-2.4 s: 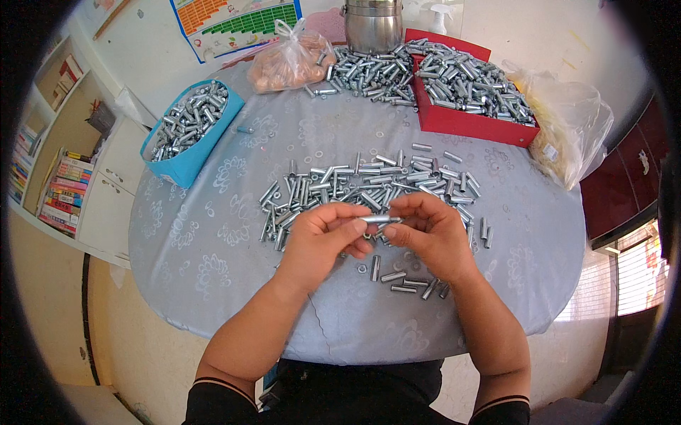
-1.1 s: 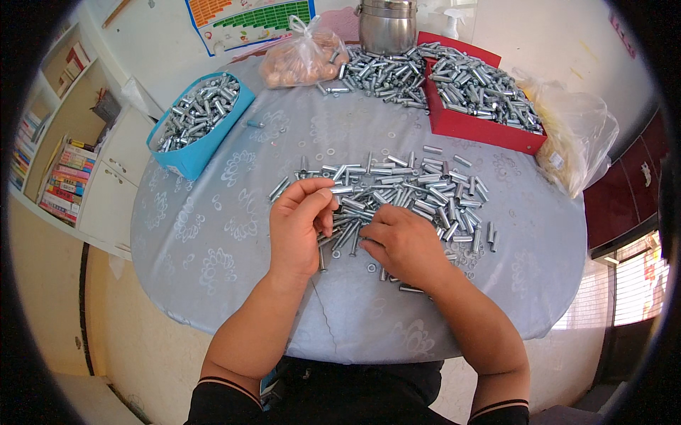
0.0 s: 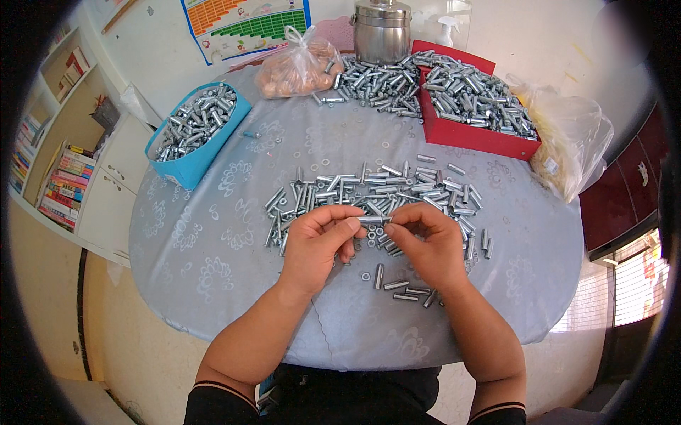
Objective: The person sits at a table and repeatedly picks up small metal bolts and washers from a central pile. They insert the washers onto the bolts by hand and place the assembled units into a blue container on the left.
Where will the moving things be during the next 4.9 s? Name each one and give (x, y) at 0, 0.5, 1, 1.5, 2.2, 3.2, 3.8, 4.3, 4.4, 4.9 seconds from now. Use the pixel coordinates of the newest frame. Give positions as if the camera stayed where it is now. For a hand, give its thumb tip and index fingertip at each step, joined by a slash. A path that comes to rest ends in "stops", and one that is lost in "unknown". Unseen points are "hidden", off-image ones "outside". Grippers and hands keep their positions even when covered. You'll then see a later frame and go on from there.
silver bolt with sleeve: (371, 220) (375, 222) (350, 204) (364, 214) (378, 224) stops
silver hex nut: (365, 276) (365, 276) (367, 276) (393, 218) (395, 224) stops
left hand: (352, 221)/(360, 212) (355, 220)/(364, 213) (332, 206)/(339, 198) (343, 214)/(351, 206) (360, 226)/(367, 216) stops
right hand: (390, 229)/(395, 223) (390, 233)/(393, 219) (371, 286)/(375, 271) (395, 227)/(398, 213) (399, 224)/(399, 231) (402, 229)/(402, 226) (400, 227)/(401, 228) (396, 236)/(396, 228) (396, 231)/(395, 226) (398, 230)/(396, 231)

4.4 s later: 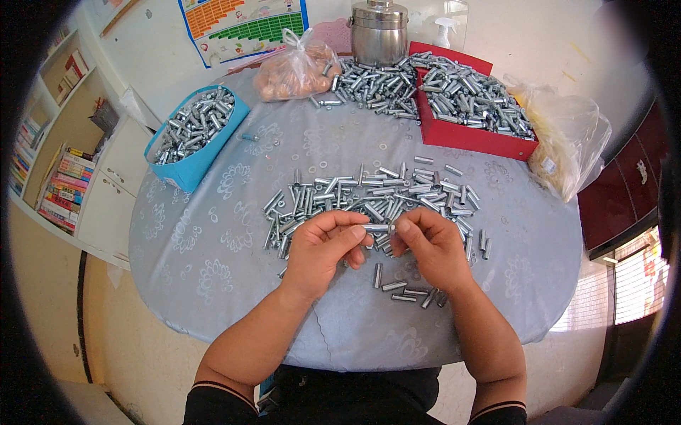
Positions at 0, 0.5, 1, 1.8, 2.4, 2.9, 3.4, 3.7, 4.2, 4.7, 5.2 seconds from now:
silver bolt with sleeve: (376, 227) (374, 227) (374, 229) (394, 138) hidden hidden hidden hidden hidden hidden hidden
silver threaded bolt: (348, 252) (348, 252) (348, 252) (348, 252) (349, 246) (350, 241) (355, 233) (359, 227) (368, 225) (375, 236) (370, 230)
silver metal sleeve: (378, 275) (378, 275) (378, 275) (378, 275) (378, 275) (378, 275) (376, 276) (389, 241) (398, 223) (383, 234) (372, 231)
left hand: (357, 227)/(364, 219) (359, 230)/(364, 220) (362, 235)/(365, 223) (338, 214)/(335, 193) (363, 240)/(367, 232) (349, 253)/(339, 248) (345, 256)/(334, 253) (345, 239)/(341, 236) (347, 231)/(348, 223) (362, 245)/(367, 232) (358, 233)/(362, 220)
right hand: (394, 232)/(392, 227) (396, 231)/(394, 232) (394, 232)/(394, 230) (459, 171)/(445, 154) (467, 185)/(454, 183) (422, 230)/(423, 223) (389, 271)/(380, 267) (397, 250)/(396, 240) (412, 232)/(411, 220) (397, 239)/(398, 227) (406, 254)/(403, 246)

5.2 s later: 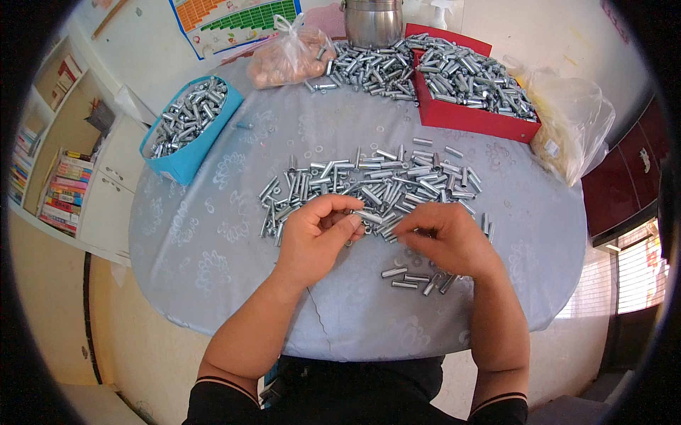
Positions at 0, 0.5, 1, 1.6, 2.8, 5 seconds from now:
silver threaded bolt: (367, 216) (371, 218) (376, 218) hidden (338, 188) (351, 196)
silver metal sleeve: (369, 217) (373, 219) (376, 218) hidden (338, 188) (351, 196)
flat metal washer: (399, 261) (399, 262) (395, 218) (391, 215) hidden hidden
right hand: (405, 240)/(402, 232) (410, 263)/(403, 259) (403, 222)/(407, 218) (395, 226)/(400, 216) (367, 243)/(363, 238) (383, 249)/(380, 244)

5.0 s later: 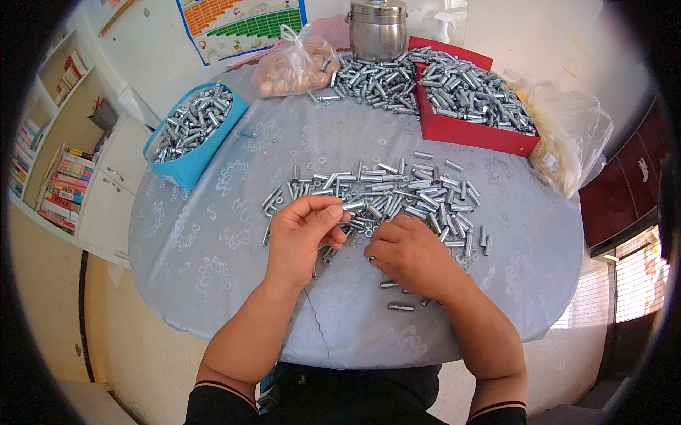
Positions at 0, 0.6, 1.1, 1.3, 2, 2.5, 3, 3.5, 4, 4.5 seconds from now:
silver threaded bolt: (353, 206) (367, 215) (371, 219) (371, 220) (374, 223) stops
silver metal sleeve: (353, 206) (367, 215) (370, 219) (370, 220) (373, 223) stops
silver hex nut: (372, 259) (393, 213) (392, 218) (389, 221) (391, 224) stops
left hand: (335, 208)/(339, 202) (349, 218)/(353, 211) (352, 220)/(357, 213) (353, 221)/(357, 214) (356, 225)/(361, 216) unknown
right hand: (383, 259)/(380, 254) (399, 217)/(400, 212) (392, 226)/(394, 215) (389, 231)/(391, 215) (390, 226)/(392, 226) (392, 223)/(396, 228) (392, 230)/(395, 232) (395, 230)/(396, 232) (392, 233)/(393, 228) (393, 231)/(393, 225)

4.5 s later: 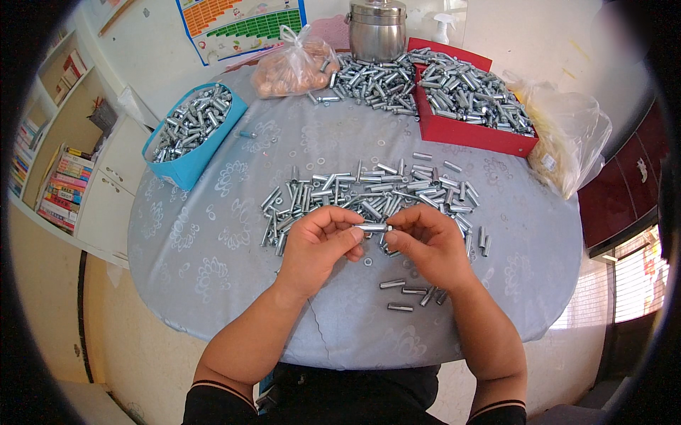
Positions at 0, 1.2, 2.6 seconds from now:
left hand: (357, 231)/(360, 220) (357, 232)/(357, 212) (329, 197)/(331, 184)
right hand: (391, 232)/(391, 226) (395, 228)/(393, 228) (464, 168)/(444, 171)

